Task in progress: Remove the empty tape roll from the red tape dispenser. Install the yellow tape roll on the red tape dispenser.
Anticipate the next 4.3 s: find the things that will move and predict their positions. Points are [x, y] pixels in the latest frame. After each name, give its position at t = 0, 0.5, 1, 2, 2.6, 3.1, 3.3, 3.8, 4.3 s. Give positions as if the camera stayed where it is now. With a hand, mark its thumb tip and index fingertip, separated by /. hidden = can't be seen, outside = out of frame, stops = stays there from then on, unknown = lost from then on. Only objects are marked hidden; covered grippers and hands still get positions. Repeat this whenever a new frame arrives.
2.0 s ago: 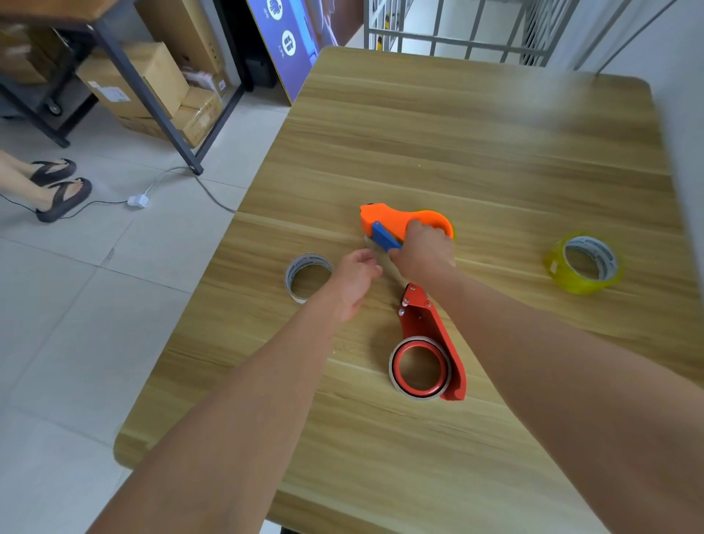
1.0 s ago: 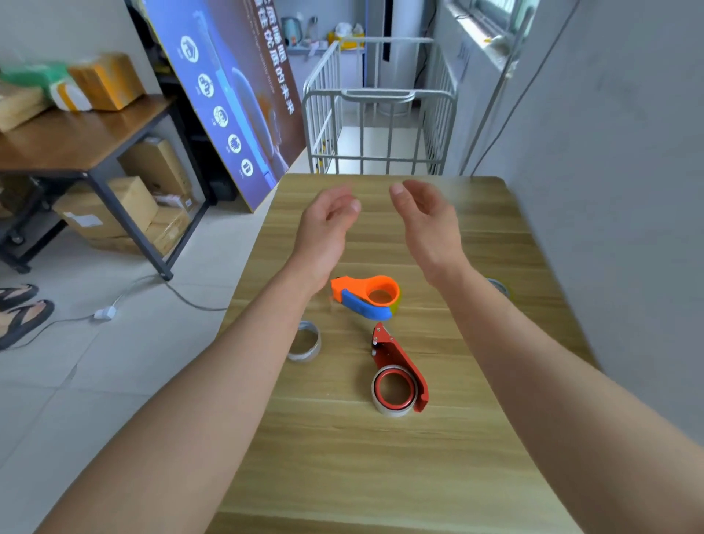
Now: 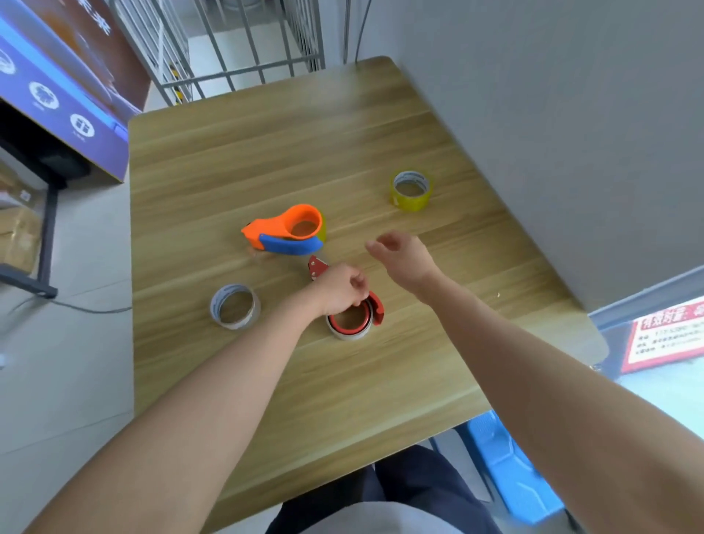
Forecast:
red tape dispenser: [350, 302] [345, 289] [354, 268] [362, 237] [366, 234] [418, 195] [451, 187] [488, 194] [475, 145]
empty white tape roll with green core: [350, 320] [347, 308] [360, 283] [307, 259] [306, 303] stops
yellow tape roll: [410, 190] [410, 190] [410, 190] [410, 190] [410, 190] [410, 190] [410, 190] [410, 190] [403, 153]
left hand: [362, 292]/[367, 296] [374, 331]/[361, 309] [358, 285]/[358, 280] [307, 270]/[306, 269] [317, 322]/[317, 322] [367, 196]/[374, 194] [398, 187]/[408, 188] [417, 208]/[415, 199] [405, 140]/[398, 143]
right hand: [365, 241]/[374, 244] [370, 277]/[373, 294] [369, 232]/[366, 273] [343, 246]/[348, 253] [361, 243]/[362, 243] [411, 205]/[411, 201] [442, 195]/[443, 195] [479, 201]/[478, 204] [460, 156]/[472, 149]

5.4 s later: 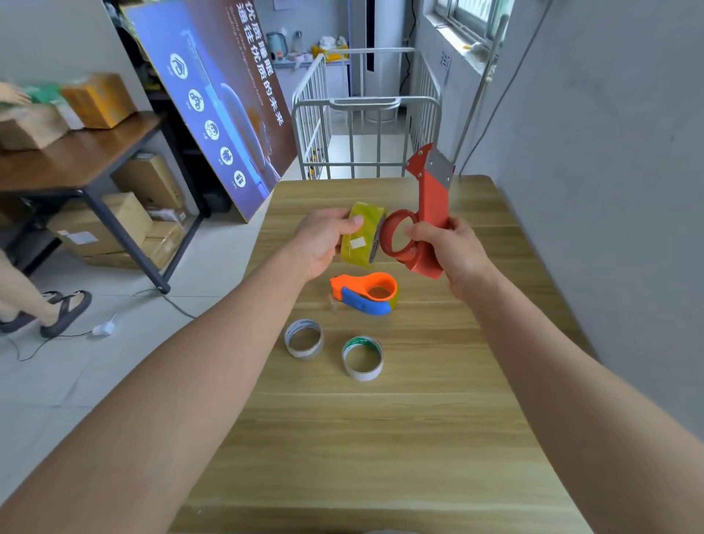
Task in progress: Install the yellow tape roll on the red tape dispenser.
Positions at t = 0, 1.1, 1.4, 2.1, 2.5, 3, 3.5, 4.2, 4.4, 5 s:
red tape dispenser: [424, 215] [381, 240] [359, 247] [350, 253] [358, 252] [365, 289] [354, 298] [345, 314] [349, 311] [372, 323]
yellow tape roll: [362, 233] [341, 276] [334, 281] [329, 276] [335, 279] [344, 276] [340, 276] [338, 289] [340, 288] hidden
left hand: [362, 223]/[368, 218] [321, 271]/[341, 247] [317, 265]/[332, 246] [347, 267]/[324, 253] [354, 254]/[352, 268] [333, 249]/[344, 251] [334, 268]/[339, 255] [330, 262]/[331, 264] [328, 258]/[330, 262] [322, 249]/[326, 252]
right hand: [404, 230]/[424, 223] [364, 268]/[386, 244] [346, 282]/[361, 254] [329, 282]/[348, 261] [339, 282]/[352, 258] [342, 324]/[334, 303] [344, 331]/[330, 302] [346, 347]/[340, 319] [356, 345]/[349, 322] [368, 339]/[370, 331]

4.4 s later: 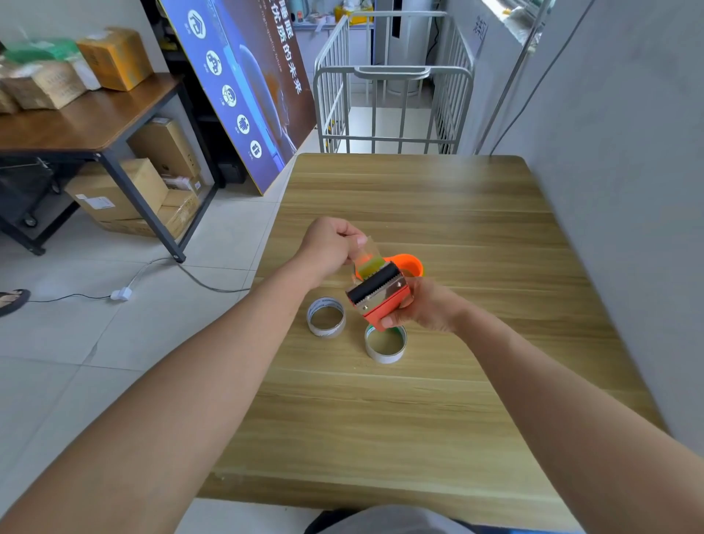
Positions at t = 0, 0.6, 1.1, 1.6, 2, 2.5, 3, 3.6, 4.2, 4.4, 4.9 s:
red tape dispenser: [381, 295] [402, 308] [410, 319] [414, 318] [423, 307] [443, 293] [472, 291] [503, 285] [509, 277] [511, 278] [496, 290]
yellow tape roll: [372, 270] hidden hidden hidden hidden hidden hidden hidden hidden hidden [529, 313]
left hand: [363, 239]/[366, 243] [358, 229]/[363, 232] [355, 220]/[361, 224] [378, 229]/[384, 232] [392, 243]/[399, 247] [423, 279]/[440, 268] [453, 300]/[466, 281] [467, 308]/[473, 298] [484, 287]/[470, 268] [490, 295]/[486, 274] [481, 309]/[482, 297]
right hand: [387, 330]/[379, 306] [398, 324]/[400, 316] [402, 334]/[410, 331] [403, 328]/[417, 326] [408, 310]/[423, 313] [433, 288]/[441, 292] [470, 292]/[473, 295] [502, 309]/[511, 300] [508, 293]/[517, 288] [508, 295]/[516, 293] [499, 308]/[502, 303]

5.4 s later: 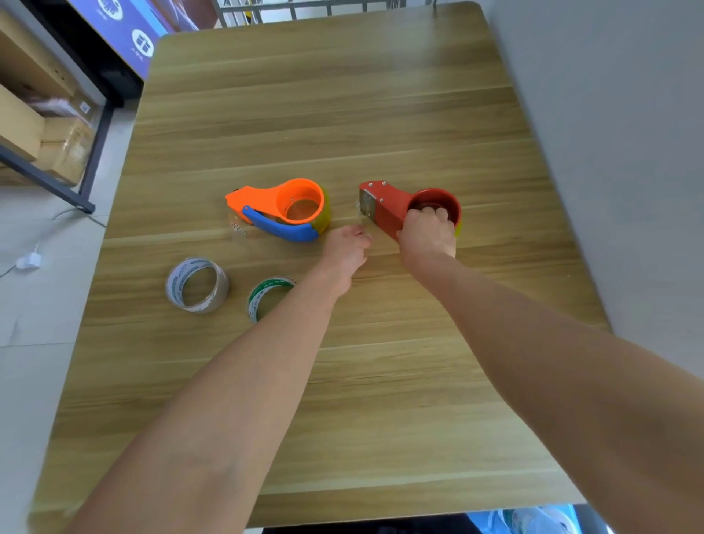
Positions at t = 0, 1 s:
left hand: [370, 245]/[363, 230] [350, 253]/[349, 240]
right hand: [410, 227]/[414, 219] [391, 214]/[416, 192]

